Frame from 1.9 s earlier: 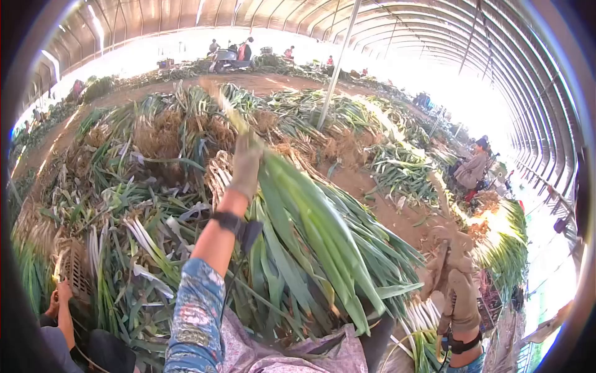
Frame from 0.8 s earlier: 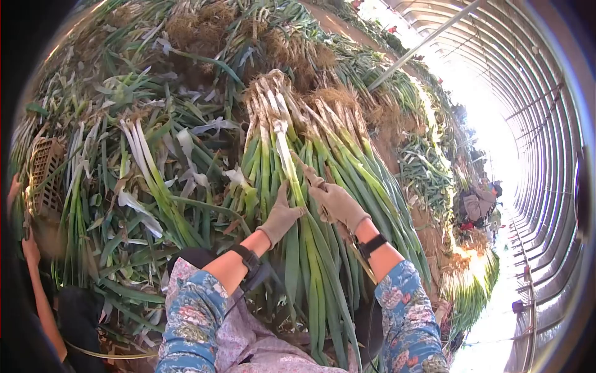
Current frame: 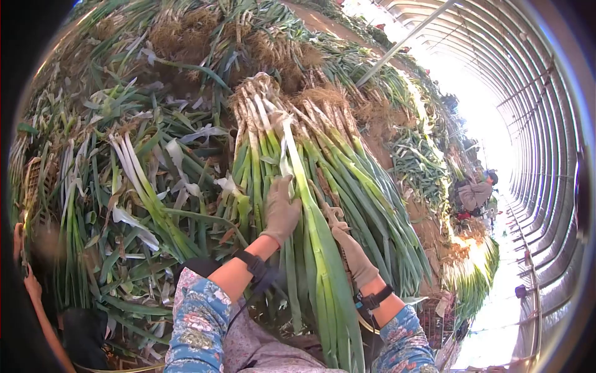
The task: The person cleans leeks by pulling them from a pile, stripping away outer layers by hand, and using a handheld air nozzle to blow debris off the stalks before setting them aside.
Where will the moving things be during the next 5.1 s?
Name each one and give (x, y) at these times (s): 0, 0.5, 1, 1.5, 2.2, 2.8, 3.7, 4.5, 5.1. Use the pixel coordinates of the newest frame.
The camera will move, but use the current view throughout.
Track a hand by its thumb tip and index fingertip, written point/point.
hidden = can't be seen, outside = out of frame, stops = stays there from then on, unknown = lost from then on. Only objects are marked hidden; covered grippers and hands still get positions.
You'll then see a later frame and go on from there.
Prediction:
air blow gun with yellow hose: (333, 220) (309, 187) (327, 161) stops
thick leek with long leaves: (305, 196) (282, 198) (251, 184) (160, 165) (149, 176) (146, 160) hidden (348, 329) (335, 310)
bunch of peeled leeks: (152, 201) (152, 201) (152, 201) (144, 193) (139, 184) (138, 163) hidden (334, 326) (324, 313)
left hand: (296, 194)/(286, 177) (288, 208)/(285, 197) (252, 188)/(246, 175) (140, 192)/(142, 193) (138, 186)/(136, 188) (139, 161)/(141, 165) (169, 179)/(171, 53) (235, 249)/(228, 222) (200, 206)/(198, 198)
right hand: (333, 230)/(325, 222) (304, 187)/(304, 197) (258, 199)/(258, 185) (153, 174)/(157, 167) (145, 184)/(147, 177) (137, 185)/(141, 173) unknown

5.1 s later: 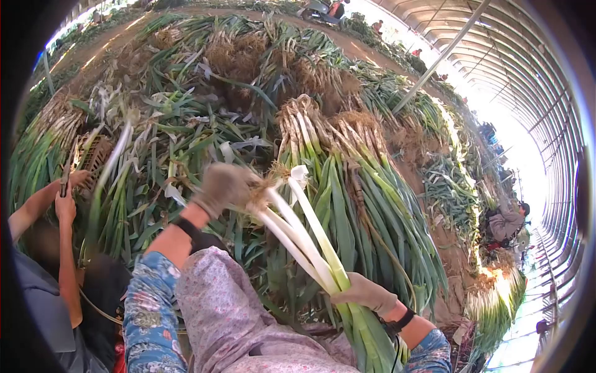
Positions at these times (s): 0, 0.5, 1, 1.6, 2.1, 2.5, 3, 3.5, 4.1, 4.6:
air blow gun with yellow hose: (357, 186) (357, 186) (357, 186) (357, 186) hidden hidden hidden hidden (364, 194) (351, 209)
thick leek with long leaves: (342, 278) (359, 284) (347, 270) (375, 273) (393, 299) (506, 320) outside hidden hidden hidden
bunch of peeled leeks: (333, 284) (350, 295) (337, 279) (364, 281) (382, 304) (502, 319) outside hidden hidden hidden
left hand: (248, 178)/(247, 172) (290, 187)/(297, 179) (284, 153)/(283, 150) (280, 180)/(288, 171) (282, 165)/(294, 150) (226, 153)/(230, 152) (288, 200)/(292, 199) (224, 211)/(226, 203) (186, 275)/(185, 272) (221, 215)/(223, 206)
right hand: (331, 300)/(327, 288) (354, 316)/(335, 303) (336, 294)/(330, 284) (360, 299)/(355, 288) (376, 323)/(370, 306) (496, 324)/(498, 312) (494, 372)/(501, 368) (440, 324)/(447, 317) (364, 214)/(366, 209) (335, 224)/(331, 216)

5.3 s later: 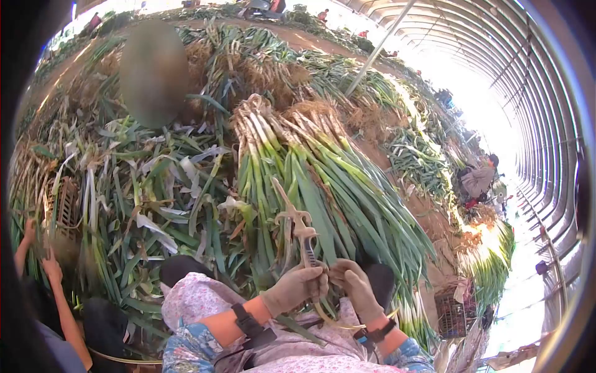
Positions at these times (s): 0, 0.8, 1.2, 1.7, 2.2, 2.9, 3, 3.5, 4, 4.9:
air blow gun with yellow hose: (303, 233) (395, 254) (397, 288) (391, 253) (393, 242) (389, 249) (394, 245) (441, 239) (493, 274) (319, 205)
long slender leek: hidden hidden hidden hidden (349, 174) (349, 174) (349, 174) (345, 181) (313, 220) (302, 212)
left hand: (321, 269)/(329, 273) (380, 303)/(385, 312) (350, 312)/(349, 316) (341, 205)/(341, 207) (323, 179)/(322, 179) (328, 155)/(324, 150) (341, 149)/(335, 147) (343, 163)/(344, 163) (317, 209)/(313, 190) (306, 222)/(296, 204)
right hand: (340, 272)/(331, 261) (376, 272)/(359, 267) (378, 301)/(369, 306) (373, 267)/(363, 269) (383, 266)/(367, 269) (381, 266)/(368, 270) (383, 263)/(370, 267) (426, 274)/(408, 271) (475, 284)/(454, 279) (310, 212)/(315, 218)

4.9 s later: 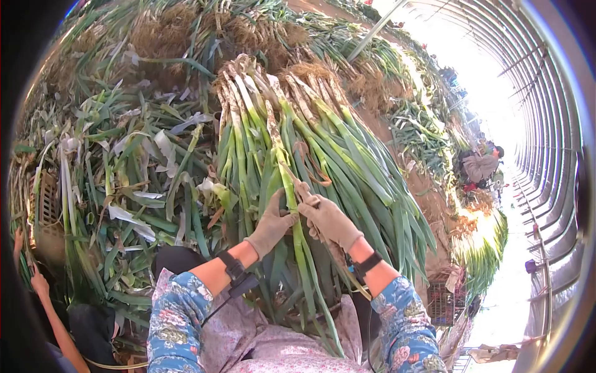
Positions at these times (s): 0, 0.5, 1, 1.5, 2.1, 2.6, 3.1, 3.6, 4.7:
air blow gun with yellow hose: (312, 207) (313, 215) (321, 251) (317, 224) (294, 138) (330, 186) (328, 244) (270, 155) (280, 233)
long slender leek: (292, 200) (283, 191) (286, 202) (287, 193) (282, 172) (296, 190) (283, 194) (270, 186) (231, 218)
left hand: (296, 215)/(284, 190) (286, 198)/(285, 194) (293, 207)/(292, 211) (293, 197)/(277, 191) (293, 196)/(278, 188) (300, 200)/(302, 195) (292, 202)/(289, 198) (288, 207)/(287, 201) (239, 205)/(247, 204)
right hand: (301, 206)/(307, 212) (307, 227)/(304, 230) (324, 268)/(311, 263) (321, 233)/(316, 243) (287, 134)/(288, 148) (331, 189)/(328, 202) (332, 250)/(330, 260) (269, 157)/(274, 167) (281, 235)/(283, 248)

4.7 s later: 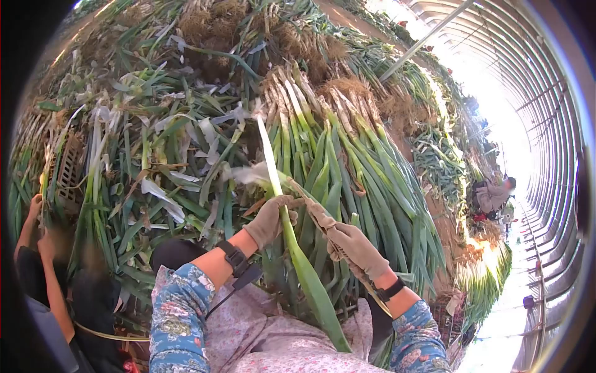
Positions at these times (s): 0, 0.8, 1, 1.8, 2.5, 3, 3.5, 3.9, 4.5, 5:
air blow gun with yellow hose: (327, 226) (363, 234) (377, 241) (416, 252) (372, 240) (350, 181) (347, 176) (353, 205) (350, 175) (342, 154)
long slender leek: (282, 207) (163, 185) stops
leek with broad leaves: hidden hidden (331, 142) (362, 95) (324, 187) (322, 182) (321, 181) (320, 184) (324, 177) (314, 177)
left hand: (288, 198)/(294, 198) (257, 158)/(253, 148) (331, 147)/(323, 138) (366, 98)/(363, 88) (327, 193)/(323, 190) (326, 198)/(322, 193) (325, 199)/(321, 193) (325, 199)/(318, 193) (329, 203)/(332, 181) (320, 188)/(320, 177)
right hand: (330, 227)/(326, 240) (374, 244)/(356, 252) (387, 253)/(369, 252) (426, 272)/(408, 263) (376, 251)/(368, 256) (349, 180)/(347, 192) (351, 183)/(348, 195) (356, 207)/(353, 222) (350, 175)/(347, 185) (345, 157)/(343, 172)

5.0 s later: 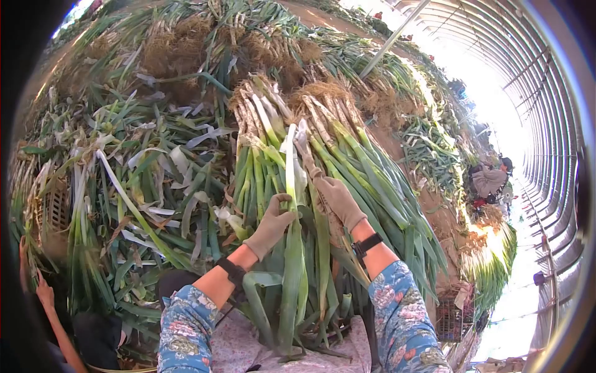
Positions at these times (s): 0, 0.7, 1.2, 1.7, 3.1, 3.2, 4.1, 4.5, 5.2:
air blow gun with yellow hose: (314, 173) (314, 238) (352, 244) (366, 245) (375, 289) (359, 282) (308, 174) (319, 197) (347, 260)
leek with broad leaves: (292, 198) (146, 202) stops
leek with short leaves: hidden hidden hidden (284, 135) (300, 225) (301, 223) (294, 221) (265, 201) (155, 207)
left hand: (294, 215)/(294, 201) (176, 198)/(168, 184) (289, 154)/(280, 144) (298, 148)/(280, 136) (297, 239)/(295, 234) (297, 237)/(296, 234) (294, 243)/(297, 240) (266, 233)/(263, 217) (271, 165)/(259, 161)
right hand: (318, 177)/(318, 193) (324, 247)/(312, 253) (360, 258)/(348, 259) (372, 256)/(357, 257) (377, 299)/(369, 303) (361, 295)/(357, 299) (304, 172)/(309, 185) (322, 210)/(315, 222) (358, 277)/(346, 277)

